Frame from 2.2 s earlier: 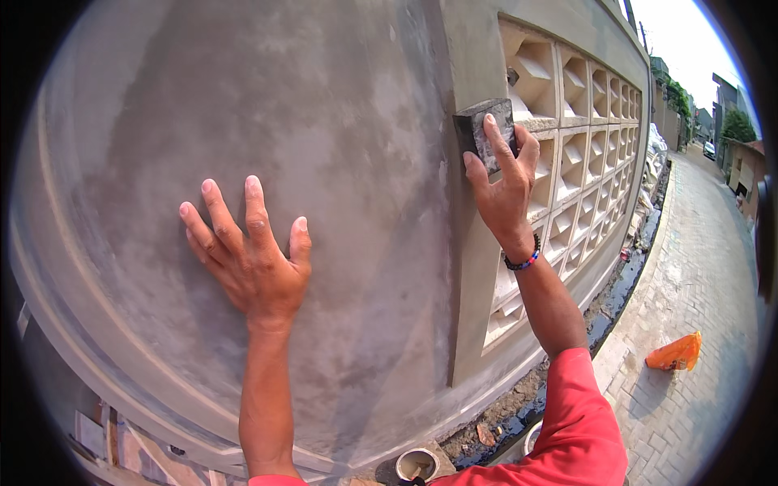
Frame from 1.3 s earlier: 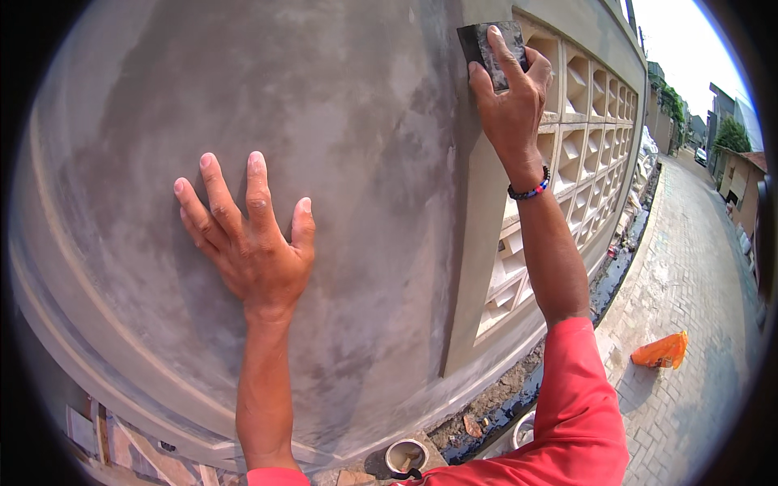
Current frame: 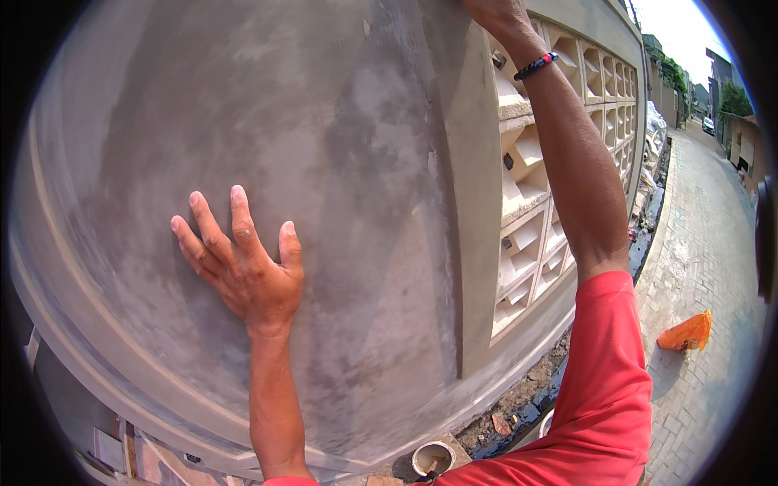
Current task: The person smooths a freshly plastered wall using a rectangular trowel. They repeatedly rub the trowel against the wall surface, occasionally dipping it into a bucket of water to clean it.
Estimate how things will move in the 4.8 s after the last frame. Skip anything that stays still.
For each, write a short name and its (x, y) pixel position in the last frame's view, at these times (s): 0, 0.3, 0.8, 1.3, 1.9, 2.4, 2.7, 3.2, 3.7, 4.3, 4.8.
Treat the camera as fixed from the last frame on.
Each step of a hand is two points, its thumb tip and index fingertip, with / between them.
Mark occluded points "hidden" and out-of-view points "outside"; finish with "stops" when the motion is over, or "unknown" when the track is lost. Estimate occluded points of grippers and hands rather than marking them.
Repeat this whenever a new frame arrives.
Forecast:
dark rectangular sponge float: hidden (481, 150) hidden hidden (477, 220) (477, 250) (484, 304) (470, 353) (475, 309) (466, 276) (480, 267)
left hand: (279, 223)/(238, 185) (271, 223)/(233, 183) (272, 228)/(234, 187) (282, 220)/(242, 181) (270, 221)/(233, 184) (257, 218)/(219, 183) (266, 212)/(225, 175) (231, 192)/(182, 155) (230, 193)/(178, 158) (230, 196)/(183, 160) (244, 198)/(196, 164)
right hand: outside (469, 183)/(477, 142) outside outside (465, 253)/(471, 222) (458, 279)/(472, 250) (464, 324)/(487, 301) (453, 354)/(478, 346) (452, 317)/(483, 302) (440, 290)/(469, 267) (456, 274)/(488, 253)

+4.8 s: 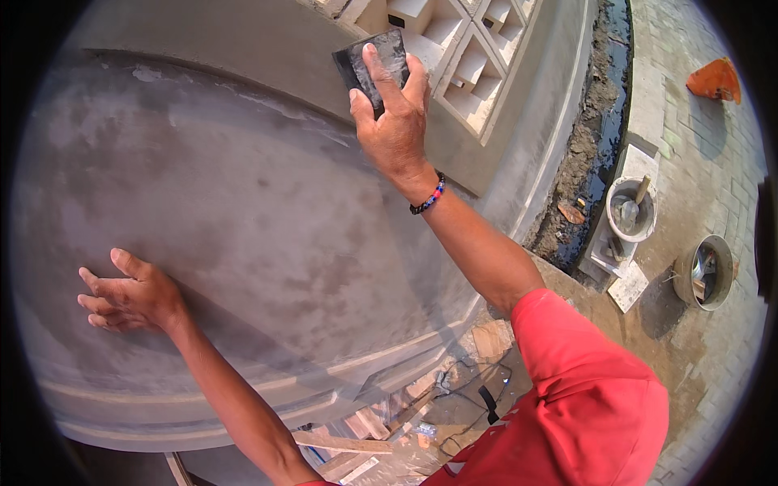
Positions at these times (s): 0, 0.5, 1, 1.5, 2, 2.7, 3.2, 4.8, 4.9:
dark rectangular sponge float: (372, 70) (423, 110) (448, 122) (427, 122) (437, 102) (432, 103) (423, 125) (333, 54) (375, 78)
left hand: (114, 248)/(81, 271) (114, 251)/(81, 271) (117, 245)/(81, 267) (118, 246)/(83, 268) (116, 244)/(81, 269) (117, 246)/(81, 269) (118, 245)/(81, 270) (124, 235)/(83, 258) (118, 233)/(78, 256)
right hand: (353, 98)/(363, 49) (403, 127)/(424, 89) (428, 133)/(449, 100) (415, 138)/(430, 101) (420, 118)/(441, 81) (414, 124)/(432, 86) (413, 154)/(421, 115) (332, 86)/(310, 48) (287, 25)/outside

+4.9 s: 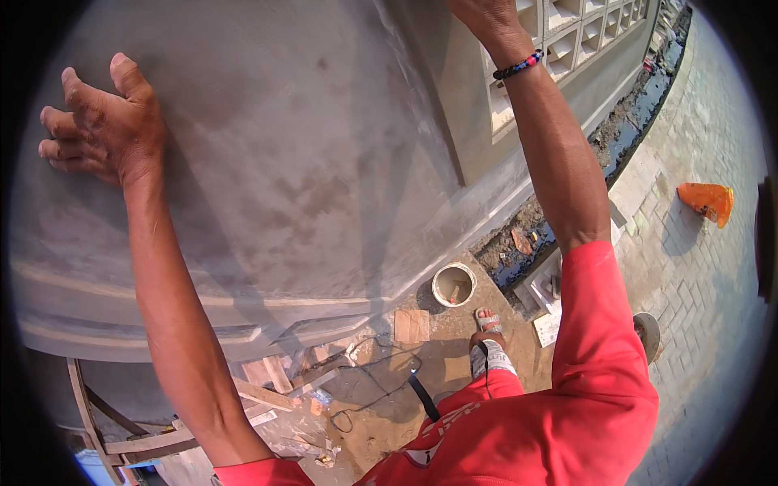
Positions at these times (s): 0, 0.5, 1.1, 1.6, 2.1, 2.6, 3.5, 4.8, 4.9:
dark rectangular sponge float: (452, 39) (479, 137) (468, 98) (471, 110) (474, 146) (465, 129) (471, 137) (460, 130) (461, 131)
right hand: outside (460, 150)/(481, 130) (451, 126)/(472, 102) (462, 129)/(470, 106) (456, 158)/(477, 139) (445, 142)/(469, 122) (454, 151)/(473, 130) (445, 156)/(462, 133) (445, 156)/(462, 134)

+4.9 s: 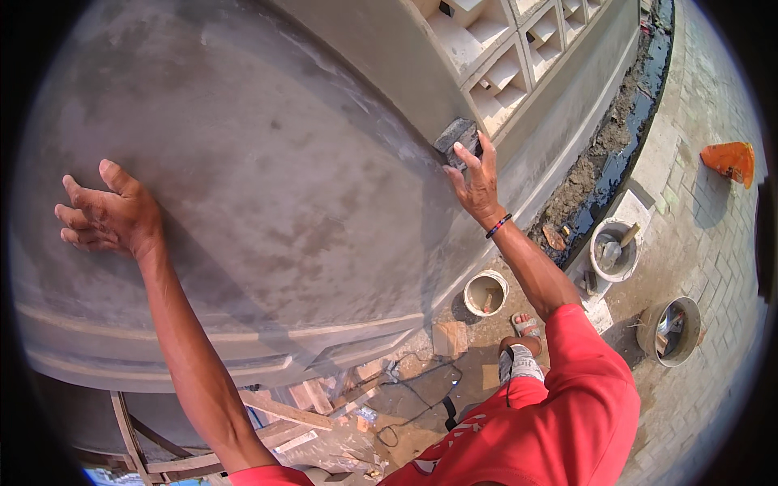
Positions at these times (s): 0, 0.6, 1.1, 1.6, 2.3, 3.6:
dark rectangular sponge float: (458, 142) (443, 81) (447, 115) (431, 110) (415, 135) (538, 305)
right hand: (448, 169)/(457, 146) (433, 122)/(443, 90) (435, 142)/(456, 115) (419, 132)/(445, 105) (404, 170)/(429, 130) (533, 308)/(541, 291)

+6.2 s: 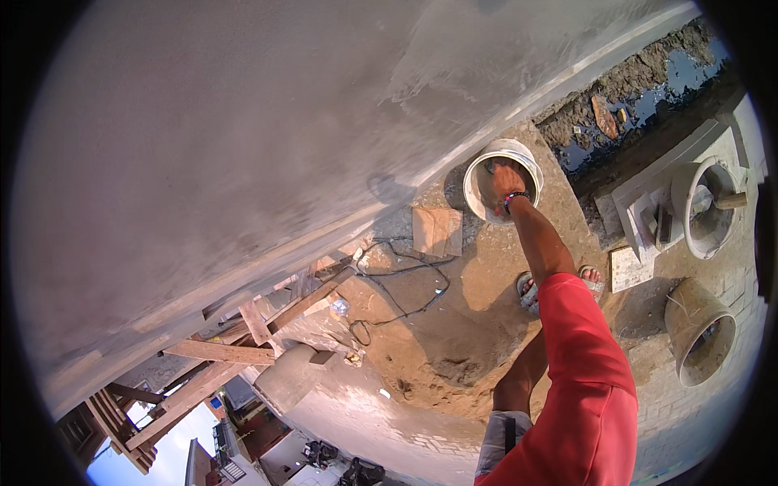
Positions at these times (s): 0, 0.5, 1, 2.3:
dark rectangular sponge float: (492, 170) (504, 216) hidden hidden
right hand: (495, 172)/(496, 171) (503, 219)/(507, 202) (610, 232)/(621, 191) unknown

